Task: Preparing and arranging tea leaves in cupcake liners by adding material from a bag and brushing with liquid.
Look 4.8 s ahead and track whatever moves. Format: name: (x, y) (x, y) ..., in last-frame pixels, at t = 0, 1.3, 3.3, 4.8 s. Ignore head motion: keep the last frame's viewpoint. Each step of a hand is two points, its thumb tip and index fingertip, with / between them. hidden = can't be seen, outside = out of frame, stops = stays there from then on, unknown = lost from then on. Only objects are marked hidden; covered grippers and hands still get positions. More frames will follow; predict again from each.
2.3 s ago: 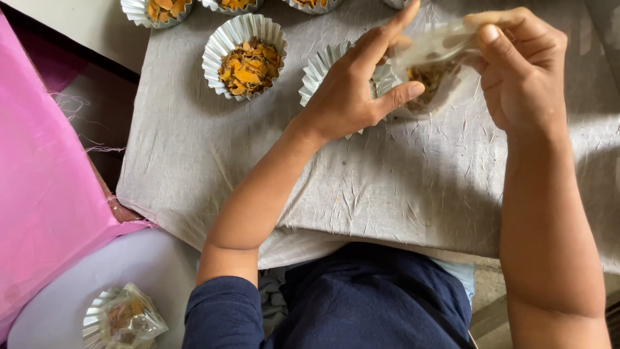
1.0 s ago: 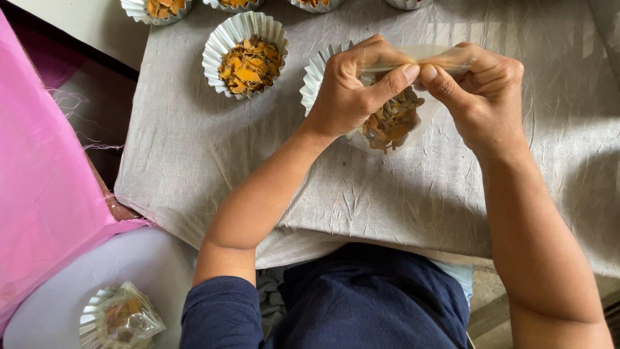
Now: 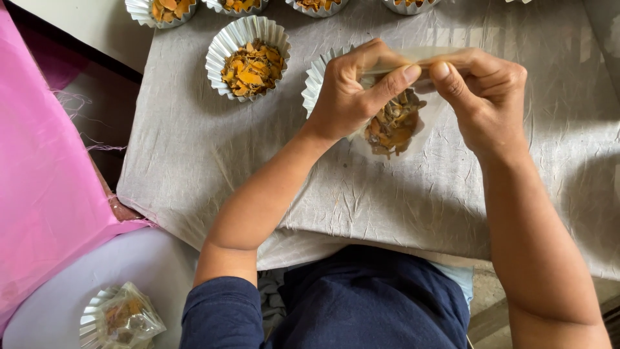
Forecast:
wide fluted metal cup: (336, 90) (336, 90) (417, 59) (480, 56)
fluted metal cup of dried slices: (248, 58) (248, 58) (248, 58) (378, 59)
left hand: (411, 77)/(413, 80) (393, 60)/(402, 73) (438, 116)/(431, 91) (359, 44)/(355, 41)
right hand: (434, 69)/(423, 64) (452, 66)/(424, 54) (495, 113)/(500, 61) (470, 96)/(477, 76)

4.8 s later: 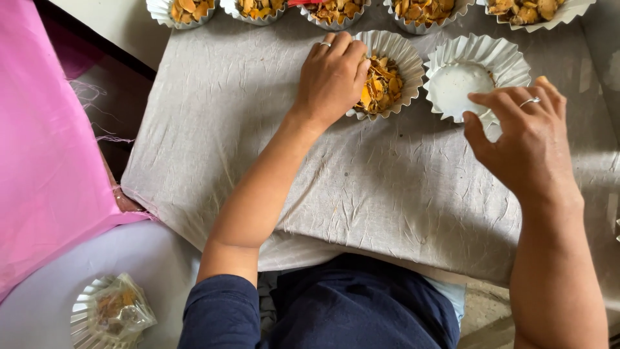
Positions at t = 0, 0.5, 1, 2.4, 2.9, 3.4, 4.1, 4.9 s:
red silicone brush with clear handle: (302, 3) (302, 3) hidden (342, 73) (322, 59) (299, 47) (288, 63) (302, 57)
left hand: (365, 59)/(361, 56) outside outside (374, 65)/(375, 57) (360, 53)/(361, 47) (339, 42)/(335, 31) (333, 49)/(330, 40) (349, 51)/(344, 37)
right hand: (466, 116)/(473, 98) (443, 126)/(447, 108) (435, 122)/(436, 106) (407, 62)/(406, 59) (466, 42)/(459, 38) (388, 68)/(389, 69) (385, 66)/(386, 68) (461, 74)/(467, 75)

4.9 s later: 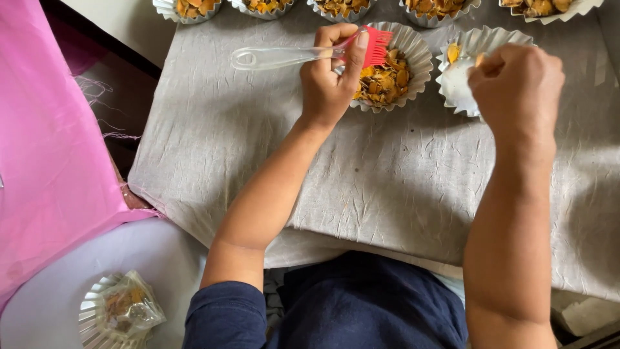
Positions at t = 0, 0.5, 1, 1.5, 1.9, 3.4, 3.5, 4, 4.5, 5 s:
red silicone brush with clear handle: (313, 53) (305, 47) (298, 48) (301, 48) (302, 44) (309, 48) (302, 45) (291, 40) (295, 40) (292, 47)
left hand: (362, 46)/(355, 33) (351, 40)/(347, 31) (345, 36)/(341, 31) (350, 38)/(347, 32) (346, 36)/(343, 29) (356, 42)/(354, 36) (351, 38)/(347, 30) (336, 30)/(331, 24) (340, 32)/(337, 25) (341, 35)/(338, 30)
right hand: (473, 69)/(479, 70) (371, 88)/(365, 71) (397, 55)/(401, 54) (425, 36)/(430, 36) (450, 57)/(450, 42) (429, 58)/(433, 39) (470, 60)/(470, 44) (353, 84)/(362, 82) (371, 97)/(374, 74) (396, 62)/(399, 53)

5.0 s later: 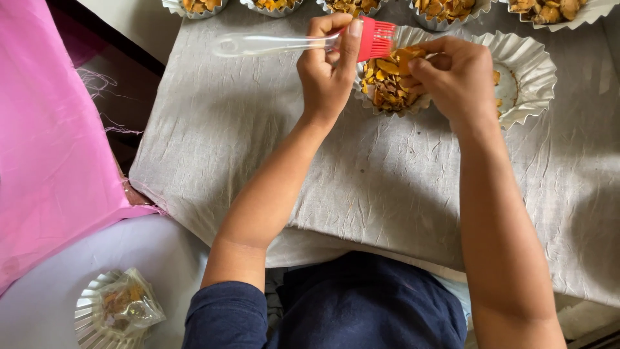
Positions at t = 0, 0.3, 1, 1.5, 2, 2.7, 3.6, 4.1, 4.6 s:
red silicone brush with clear handle: (306, 43) (336, 56) (346, 62) (319, 43) (318, 40) (328, 48) (305, 36) (306, 39) (321, 39)
large dried orange slice: (409, 59) (424, 54) (424, 41) (465, 60) (500, 76) stops
left hand: (356, 33)/(353, 27) (384, 52)/(381, 45) (388, 54)/(389, 49) (368, 37)/(363, 28) (366, 35)/(362, 30) (379, 45)/(374, 37) (355, 28)/(350, 23) (355, 31)/(351, 24) (371, 38)/(367, 35)
right hand: (408, 62)/(411, 53) (412, 63)/(412, 61) (431, 44)/(417, 46) (445, 59)/(457, 46) (387, 91)/(399, 92) (414, 61)/(418, 61) (409, 64)/(419, 48) (407, 60)/(404, 52) (496, 59)/(502, 45)

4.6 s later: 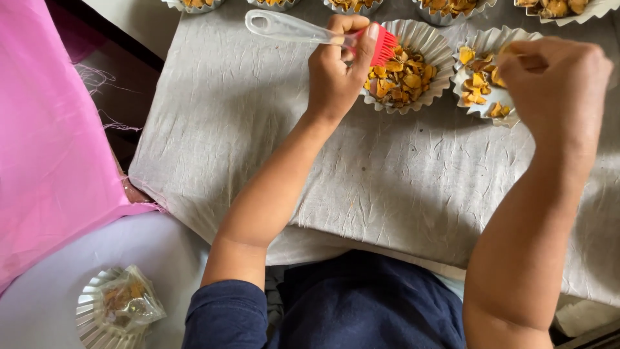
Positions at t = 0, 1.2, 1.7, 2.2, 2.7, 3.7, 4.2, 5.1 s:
red silicone brush with clear handle: (323, 35) (311, 42) (318, 38) (317, 38) (313, 39) (317, 47) (309, 42) (319, 43)
left hand: (374, 34)/(370, 31) (368, 35)/(363, 27) (369, 34)/(365, 27) (369, 33)/(363, 27) (365, 32)/(360, 25) (368, 36)/(361, 24) (362, 30)/(354, 21) (373, 36)/(367, 30)
right hand: (502, 56)/(509, 41) (420, 55)/(419, 43) (508, 58)/(502, 42) (401, 80)/(414, 80) (414, 64)/(411, 63) (487, 60)/(490, 56) (385, 79)/(402, 79) (444, 36)/(435, 35)

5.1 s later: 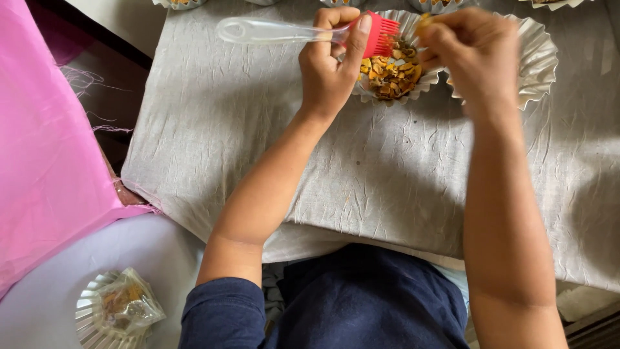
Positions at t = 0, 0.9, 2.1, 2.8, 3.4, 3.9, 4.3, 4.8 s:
red silicone brush with clear handle: (309, 35) (286, 21) (292, 23) (294, 21) (297, 21) (296, 21) (303, 28) (301, 23)
left hand: (364, 27)/(358, 21) (330, 10)/(330, 13) (341, 16)/(340, 13) (341, 15)/(340, 11) (346, 18)/(342, 14) (344, 17)/(341, 13) (360, 26)/(357, 23) (353, 19)/(348, 15)
right hand: (436, 25)/(427, 25) (293, 308)/(264, 283) (277, 284)/(260, 268) (384, 81)/(397, 63) (395, 84)/(393, 75) (400, 64)/(395, 59) (410, 43)/(421, 39) (484, 39)/(493, 32)

